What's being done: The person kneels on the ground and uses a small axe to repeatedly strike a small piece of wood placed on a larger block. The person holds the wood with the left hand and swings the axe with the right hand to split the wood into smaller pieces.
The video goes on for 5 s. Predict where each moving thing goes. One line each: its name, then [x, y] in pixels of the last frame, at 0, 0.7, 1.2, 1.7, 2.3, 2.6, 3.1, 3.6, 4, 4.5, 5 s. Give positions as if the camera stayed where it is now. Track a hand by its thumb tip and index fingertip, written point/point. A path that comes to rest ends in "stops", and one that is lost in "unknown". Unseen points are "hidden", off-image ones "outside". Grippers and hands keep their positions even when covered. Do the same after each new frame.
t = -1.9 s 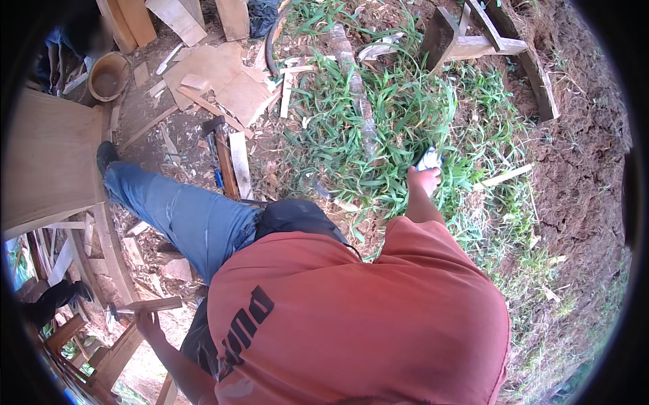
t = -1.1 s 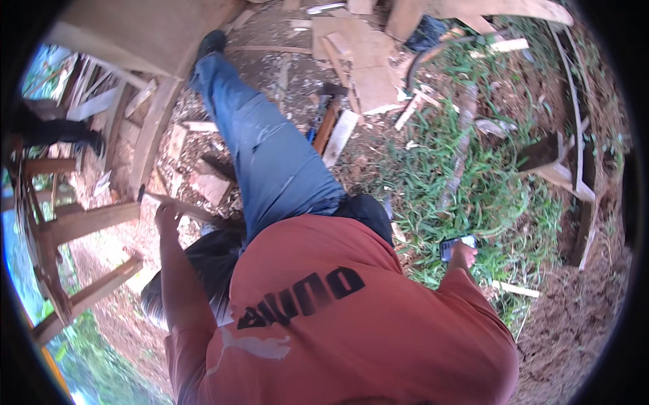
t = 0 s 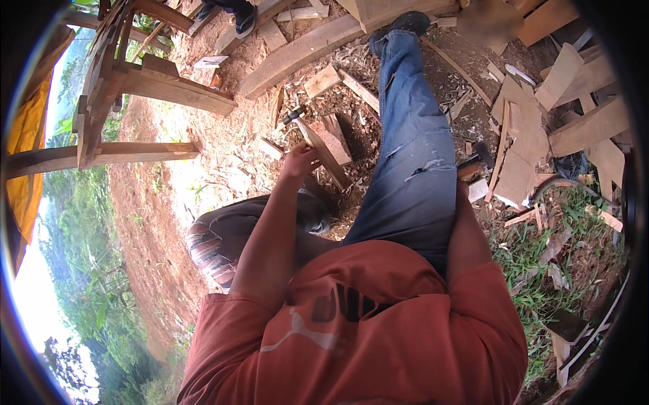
small hammer with pale wooden handle: [318, 149] [313, 134] [315, 129] [316, 134] [308, 141] [308, 139] [310, 136] [304, 138] [307, 136] [306, 136] [305, 141]
small axe with brown wooden handle: [469, 168] [487, 150] [348, 152] [352, 159] [339, 163] [334, 161] [335, 151] [334, 157] [331, 147] [328, 153] [328, 154]
left hand: [318, 148]/[320, 147] [315, 136]/[313, 141] [318, 130]/[314, 132] [315, 124]/[303, 120] [291, 139]/[286, 139] [297, 134]/[290, 133] [298, 129]/[292, 130] [292, 132]/[288, 136] [290, 131]/[288, 135] [297, 130]/[290, 134] [293, 134]/[287, 139]
right hand: [446, 182]/[450, 180] [477, 158]/[477, 155] [359, 170]/[361, 164] [358, 177]/[364, 173] [344, 185]/[350, 176] [343, 184]/[346, 168] [344, 181]/[349, 160] [344, 181]/[350, 160] [339, 177]/[347, 163] stops

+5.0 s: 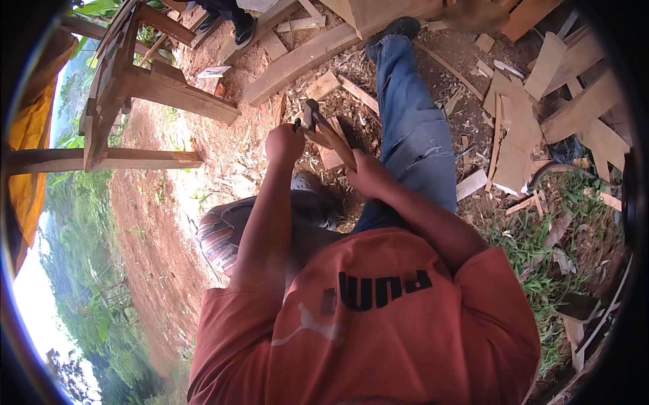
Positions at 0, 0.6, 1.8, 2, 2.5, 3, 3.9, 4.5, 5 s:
small axe with brown wooden handle: [336, 143] [337, 139] [332, 134] [331, 138] [326, 138] [328, 133] [323, 131] [328, 137] [329, 132]
right hand: [347, 170]/[353, 157] [350, 165]/[356, 152] [344, 167]/[349, 155] [344, 165]/[350, 155] [340, 162]/[348, 153] [338, 155]/[349, 150] [337, 157]/[344, 148] stops

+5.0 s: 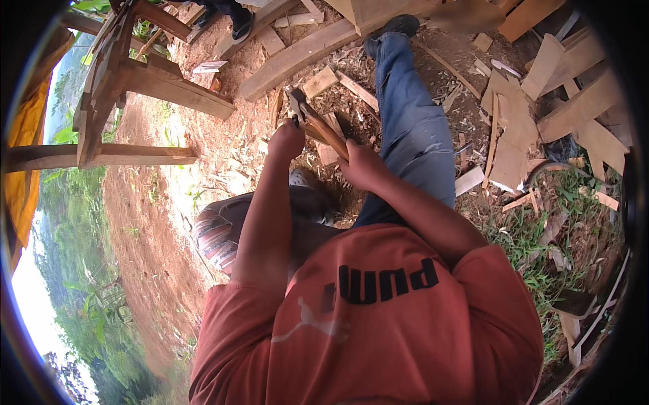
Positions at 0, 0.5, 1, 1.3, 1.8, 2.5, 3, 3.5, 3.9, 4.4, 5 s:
small axe with brown wooden handle: [327, 133] [323, 132] [322, 134] [322, 131] [324, 132] [333, 134] [337, 132] [332, 132] [341, 133] [327, 128] [325, 134]

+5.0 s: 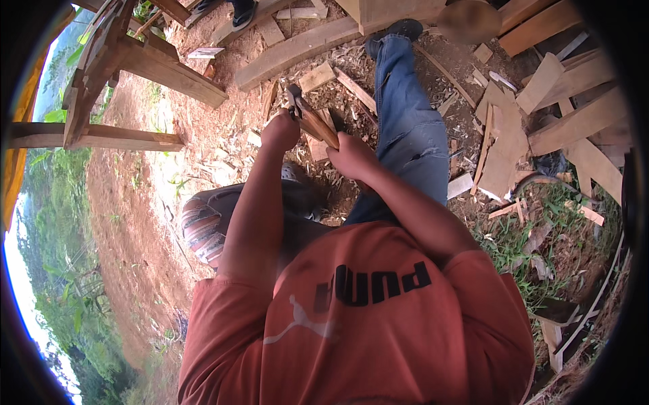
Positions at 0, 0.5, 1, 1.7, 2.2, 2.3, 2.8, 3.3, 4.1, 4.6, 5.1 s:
small hammer with pale wooden handle: [306, 126] [305, 127] [292, 128] [312, 124] stops
small axe with brown wooden handle: [321, 128] [321, 128] [307, 130] [338, 125] [431, 193] [428, 205] [430, 210] [417, 185] [360, 125] [333, 136] [332, 131]
left hand: [295, 118]/[285, 118] [294, 118]/[285, 119] [278, 124]/[274, 122] [299, 118]/[290, 118] [298, 115]/[290, 118] [295, 117]/[288, 118] [290, 121]/[282, 120] [289, 119]/[285, 118] [291, 117]/[284, 117] [296, 118]/[288, 120] [298, 119]/[289, 119]
right hand: [329, 149]/[339, 144] [331, 152]/[341, 146] [320, 151]/[331, 145] [335, 141]/[343, 147] [444, 218]/[453, 202] [446, 232]/[455, 215] unknown

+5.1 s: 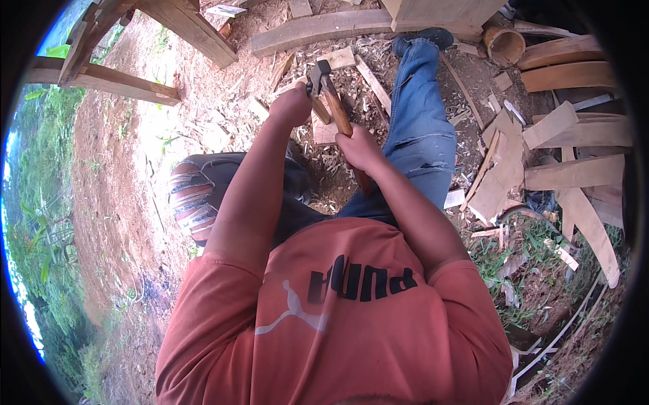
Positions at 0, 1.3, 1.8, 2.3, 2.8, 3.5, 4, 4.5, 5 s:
small axe with brown wooden handle: [341, 118] [349, 113] [339, 119] [339, 121] [338, 109] [341, 122] [343, 112] [340, 113] [348, 130]
left hand: [308, 98]/[299, 96] [308, 95]/[301, 94] [309, 97]/[299, 95] [311, 97]/[301, 95] [310, 97]/[299, 95] [309, 98]/[300, 96] [312, 98]/[303, 96] [309, 98]/[300, 96] [318, 119]/[309, 114]
right hand: [338, 136]/[341, 140] [344, 130]/[343, 135] [338, 133]/[343, 138] [338, 133]/[342, 140] [335, 129]/[341, 133] [337, 137]/[341, 144] [340, 127]/[343, 130] [339, 130]/[341, 133] [347, 147]/[351, 150]

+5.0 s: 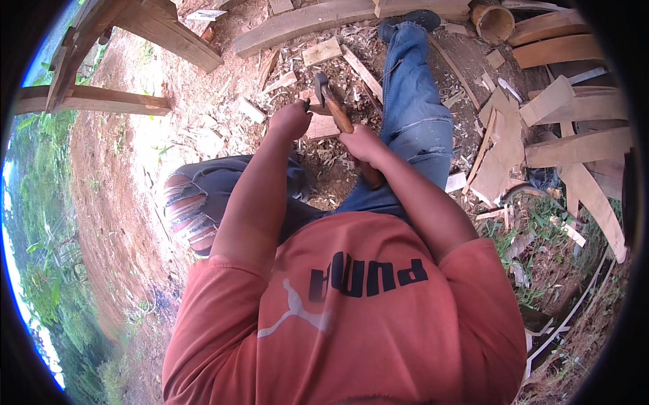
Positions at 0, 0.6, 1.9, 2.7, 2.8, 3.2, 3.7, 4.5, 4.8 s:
small hammer with pale wooden handle: [316, 109] [310, 91] [314, 100] [314, 98] [312, 100] [314, 96] [312, 98] stops
small axe with brown wooden handle: [342, 120] [345, 108] [334, 100] [337, 97] [335, 97] [343, 92] [337, 94] [328, 95] [341, 108]
left hand: [310, 112]/[300, 108] [300, 92]/[292, 91] [309, 94]/[298, 91] [308, 93]/[299, 88] [308, 93]/[298, 88] [307, 91]/[296, 88] [306, 92]/[295, 89] [302, 89]/[291, 87] [301, 89]/[291, 86]
right hand: [341, 138]/[346, 141] [336, 117]/[340, 125] [339, 114]/[350, 111] [342, 114]/[353, 111] [343, 113]/[354, 111] [343, 112]/[354, 108] [342, 113]/[352, 110] [336, 111]/[347, 109] [346, 120]/[355, 119]

